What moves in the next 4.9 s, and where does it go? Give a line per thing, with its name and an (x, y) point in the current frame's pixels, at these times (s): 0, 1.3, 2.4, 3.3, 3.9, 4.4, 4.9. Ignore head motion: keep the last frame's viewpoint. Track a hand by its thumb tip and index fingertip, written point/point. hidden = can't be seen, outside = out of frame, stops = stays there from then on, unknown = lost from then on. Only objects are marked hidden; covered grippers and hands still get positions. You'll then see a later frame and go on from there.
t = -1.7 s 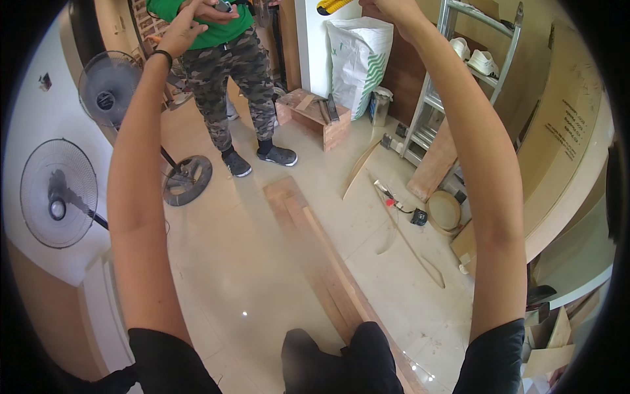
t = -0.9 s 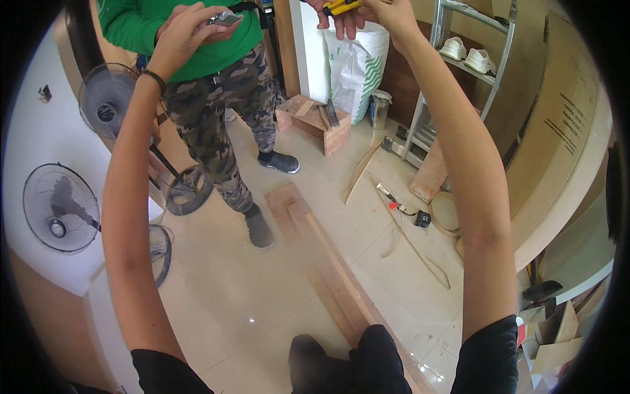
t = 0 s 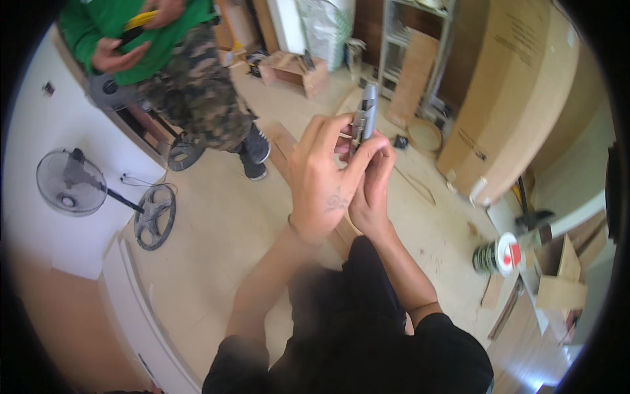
silver utility knife body half: (361, 118) (384, 214) (344, 284) (348, 270) (285, 271) (279, 236) (287, 243)
silver utility knife cover half: (370, 114) (392, 216) (351, 282) (371, 276) (323, 245) (311, 258) (324, 238)
metal blade carrier with brass button: hidden hidden hidden (348, 261) (281, 265) (276, 230) (286, 235)
left hand: (377, 143)/(353, 118) (383, 236)/(386, 232) (330, 265)/(354, 266) (332, 255)/(355, 255) (281, 264)/(289, 261) (269, 232)/(284, 226) (281, 232)/(296, 232)
right hand: (350, 157)/(363, 128) (393, 243)/(374, 231) (354, 281)/(354, 280) (371, 282)/(369, 277) (320, 259)/(326, 252) (317, 268)/(318, 259) (318, 248)/(323, 247)

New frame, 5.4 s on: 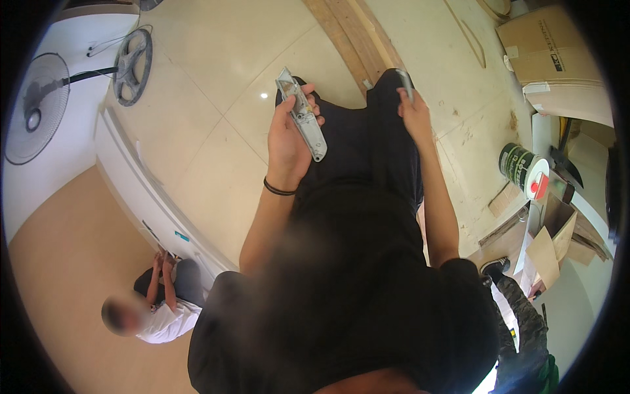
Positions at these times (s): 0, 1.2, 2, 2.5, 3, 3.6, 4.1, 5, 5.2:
silver utility knife body half: (302, 115) (287, 81) (357, 159) (376, 182) (376, 172) (374, 167) (374, 172) (373, 163) (376, 161)
silver utility knife cover half: (407, 86) (378, 55) (422, 121) (394, 128) (491, 164) (463, 152) (462, 120) (445, 128) (443, 127)
trapezoid steel blade: hidden (349, 67) (362, 131) (371, 200) (366, 201) (363, 196) (364, 199) (367, 190) (371, 186)
metal blade carrier with brass button: (299, 102) (286, 69) (362, 144) (373, 150) (383, 156) (380, 154) (383, 159) (382, 143) (384, 140)
left hand: (291, 98)/(312, 87) (257, 68)/(300, 59) (333, 126)/(381, 135) (369, 160)/(398, 154) (366, 142)/(402, 152) (364, 138)/(397, 149) (365, 146)/(403, 150) (374, 149)/(394, 144) (379, 149)/(395, 143)
right hand: (402, 90)/(401, 90) (354, 71)/(365, 64) (390, 143)/(400, 130) (393, 155)/(407, 132) (416, 151)/(453, 166) (411, 149)/(422, 137) (405, 128)/(430, 133) (398, 143)/(411, 131) (395, 144)/(408, 132)

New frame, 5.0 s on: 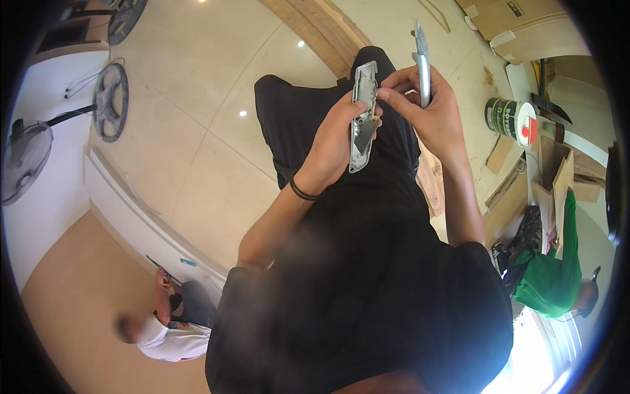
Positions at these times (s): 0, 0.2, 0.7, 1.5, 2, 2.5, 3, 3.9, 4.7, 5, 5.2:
silver utility knife body half: (363, 116) (365, 115) (361, 108) (347, 90) (337, 75) (341, 81) (351, 82) (411, 118) (390, 136) stops
silver utility knife cover half: (422, 65) (420, 66) (441, 76) (435, 102) (422, 108) (414, 89) (421, 83) (471, 67) (451, 88) stops
trapezoid steel blade: (364, 137) (367, 135) (366, 126) (370, 103) (360, 95) (358, 100) (380, 96) (419, 91) (395, 106) stops
metal blade carrier with brass button: (367, 95) (369, 93) (361, 86) (344, 72) (326, 61) (335, 64) (349, 65) (419, 106) (398, 121) stops
left hand: (361, 101)/(379, 96) (365, 101)/(380, 95) (360, 93)/(377, 83) (341, 76)/(357, 61) (325, 66)/(335, 43) (332, 66)/(344, 47) (347, 70)/(363, 56) (416, 107)/(425, 99) (390, 117)/(407, 113) stops
right hand: (383, 89)/(391, 77) (380, 92)/(389, 81) (386, 89)/(395, 81) (385, 115)/(410, 114) (376, 113)/(405, 124) (366, 109)/(388, 107) (382, 108)/(398, 103) (431, 74)/(441, 75) (409, 113)/(435, 101) (408, 110)/(432, 104) (406, 108)/(430, 104)

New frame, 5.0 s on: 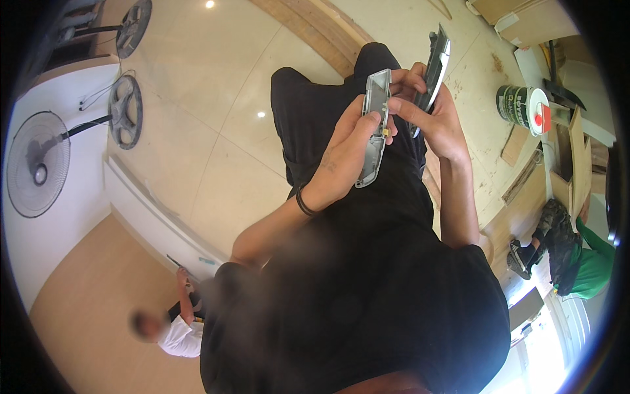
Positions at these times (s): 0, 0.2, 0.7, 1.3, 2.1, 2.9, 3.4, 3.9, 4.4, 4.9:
silver utility knife body half: (374, 128) (373, 126) (362, 119) (359, 109) (355, 99) (344, 90) (347, 84) stops
silver utility knife cover half: (433, 75) (434, 76) (415, 64) (410, 54) (417, 50) (423, 53) (425, 63) (415, 63) (418, 63) (423, 62)
trapezoid steel blade: (377, 97) (376, 96) (361, 89) (358, 79) (359, 70) (336, 60) (339, 56) (344, 58) (341, 58) (341, 54)
metal blade carrier with brass button: (382, 112) (380, 111) (367, 103) (365, 92) (364, 84) (347, 76) (349, 70) stops
left hand: (374, 109)/(392, 106) (372, 107)/(389, 103) (362, 102)/(377, 97) (360, 95)/(373, 85) (356, 83)/(365, 73) (333, 68)/(353, 64) (333, 63)/(357, 57) (335, 67)/(359, 63) (339, 67)/(359, 59) (335, 63)/(359, 57)
right hand: (390, 101)/(416, 93) (388, 100)/(414, 93) (374, 91)/(398, 83) (374, 77)/(396, 73) (370, 80)/(397, 74) (363, 81)/(397, 75) (367, 88)/(400, 86) (368, 91)/(396, 86) (366, 89)/(395, 86) (367, 85)/(398, 89)

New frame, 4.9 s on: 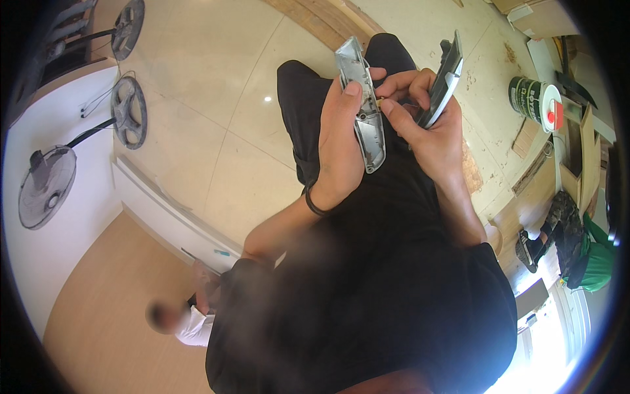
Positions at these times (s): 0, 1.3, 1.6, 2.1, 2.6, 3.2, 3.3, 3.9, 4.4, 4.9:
silver utility knife body half: (363, 104) (363, 103) (362, 107) (364, 107) (351, 97) (373, 86) (377, 87) (399, 98) (399, 92) (407, 99)
silver utility knife cover half: (444, 82) (477, 102) (471, 98) (466, 110) (461, 160) (465, 133) (464, 127) (437, 81) (481, 87) (447, 79)
metal blade carrier with brass button: (367, 86) (404, 77) (399, 80) (386, 94) (378, 108) (396, 95) (396, 94) (414, 91) (427, 89) hidden
left hand: (348, 82)/(374, 70) (353, 79)/(376, 71) (351, 75)/(376, 86) (338, 76)/(382, 75) (309, 71)/(360, 74) (330, 51)/(379, 62) (333, 51)/(382, 62) (358, 58)/(407, 67) (364, 58)/(403, 59) (376, 57)/(417, 63)
right hand: (383, 104)/(416, 111) (412, 102)/(444, 110) (407, 104)/(438, 110) (399, 114)/(435, 122) (384, 138)/(427, 148) (401, 121)/(433, 135) (403, 119)/(426, 123) (417, 111)/(429, 97) (440, 102)/(448, 95) (438, 97)/(444, 85)

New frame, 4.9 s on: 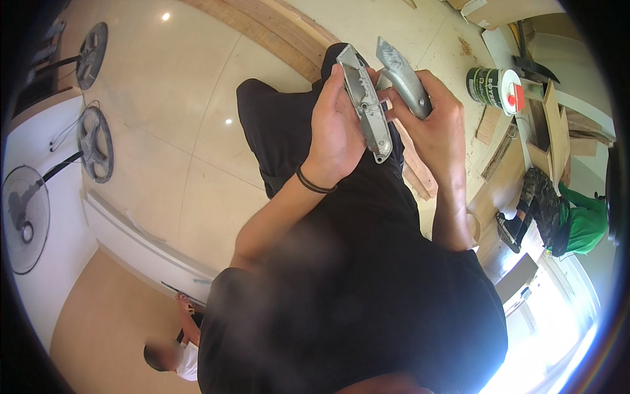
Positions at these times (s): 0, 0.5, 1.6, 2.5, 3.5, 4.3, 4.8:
silver utility knife body half: (366, 103) (382, 115) (399, 117) (393, 120) (389, 105) (378, 110) (372, 106)
silver utility knife cover half: (404, 79) (391, 89) (391, 141) (391, 136) (387, 242) (452, 108) (432, 129)
trapezoid steel blade: hidden hidden hidden hidden (354, 153) (340, 151) (338, 149)
left hand: (333, 66)/(374, 68) (345, 67)/(395, 75) (349, 66)/(420, 84) (350, 65)/(413, 87) (313, 58)/(406, 61) (302, 58)/(395, 52) (289, 59)/(387, 48)
right hand: (396, 97)/(401, 85) (394, 109)/(384, 81) (410, 117)/(402, 101) (417, 113)/(409, 103) (386, 185)/(390, 179) (420, 113)/(413, 99) (400, 139)/(402, 119)

